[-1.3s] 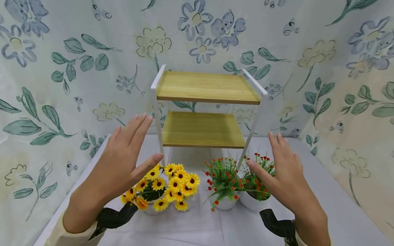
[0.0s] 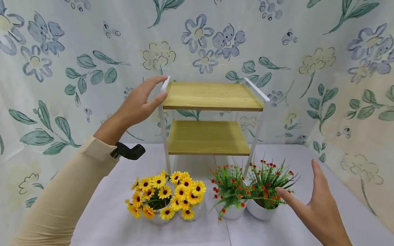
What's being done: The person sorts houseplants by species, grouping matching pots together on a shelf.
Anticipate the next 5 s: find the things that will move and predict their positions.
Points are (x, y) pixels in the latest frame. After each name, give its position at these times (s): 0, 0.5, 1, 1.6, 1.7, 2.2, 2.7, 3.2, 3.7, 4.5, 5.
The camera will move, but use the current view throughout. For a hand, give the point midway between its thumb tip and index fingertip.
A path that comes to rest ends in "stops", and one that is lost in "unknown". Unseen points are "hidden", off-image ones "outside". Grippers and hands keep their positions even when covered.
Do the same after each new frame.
smooth round white pot of red flowers: (265, 195) (265, 195) (265, 195) (265, 195) (265, 195) (265, 195) (265, 195) (266, 195) (266, 195) (269, 193) (276, 187)
right hand: (301, 176) (302, 180) (292, 183) (284, 183) (284, 184) (287, 192) (274, 195) (268, 199) (268, 200) (270, 199) (275, 193)

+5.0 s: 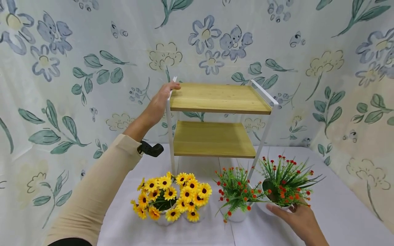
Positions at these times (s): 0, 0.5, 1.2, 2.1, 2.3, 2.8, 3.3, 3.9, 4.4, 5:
smooth round white pot of red flowers: (282, 190) (290, 181) (300, 165) (291, 143) (283, 139) (264, 115) (250, 86) (225, 69) (208, 62) (196, 70)
right hand: (281, 197) (288, 187) (302, 171) (292, 147) (285, 145) (265, 121) (252, 93) (228, 75) (213, 71) (203, 78)

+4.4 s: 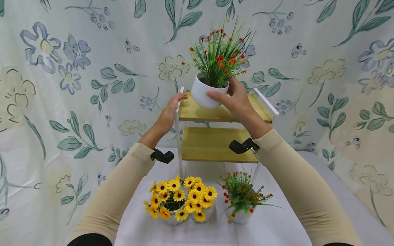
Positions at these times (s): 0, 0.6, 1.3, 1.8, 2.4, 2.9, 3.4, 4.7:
smooth round white pot of red flowers: (213, 77) (202, 83) (200, 83) stops
right hand: (217, 84) (209, 90) (209, 89) (206, 89) (208, 89) (214, 91) (224, 100) (260, 160)

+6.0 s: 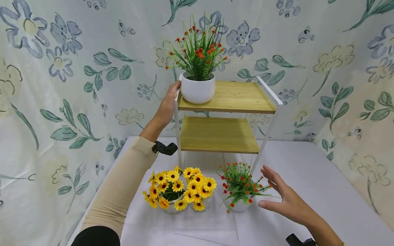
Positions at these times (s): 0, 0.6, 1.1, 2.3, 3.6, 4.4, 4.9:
ribbed white pot of red flowers: (239, 187) (239, 187) (239, 187) (239, 187) (242, 186) (248, 183) (253, 178)
right hand: (265, 183) (257, 187) (250, 189) (246, 188) (249, 187) (255, 182) (261, 178)

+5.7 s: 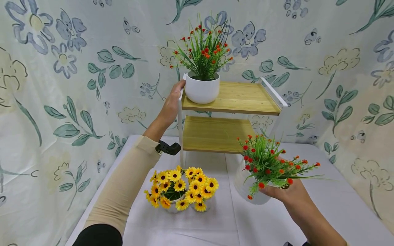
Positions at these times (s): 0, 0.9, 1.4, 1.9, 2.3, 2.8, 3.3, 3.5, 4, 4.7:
ribbed white pot of red flowers: (263, 172) (282, 150) (291, 128) (293, 105) (288, 89) (278, 76) (268, 70) (264, 68) (259, 70) (258, 72)
right hand: (267, 172) (291, 148) (296, 124) (294, 104) (292, 87) (282, 75) (274, 70) (270, 69) (266, 70) (266, 71)

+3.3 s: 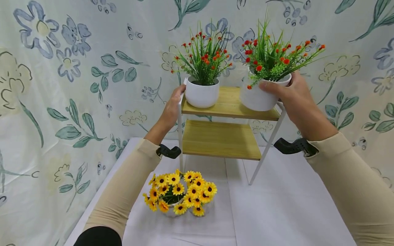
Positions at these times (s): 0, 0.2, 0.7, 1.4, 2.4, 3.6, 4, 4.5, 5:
ribbed white pot of red flowers: (265, 75) (261, 73) (256, 75) stops
right hand: (271, 75) (267, 74) (264, 75) (264, 76) (264, 73) (290, 85) (295, 99) (278, 127) (248, 149)

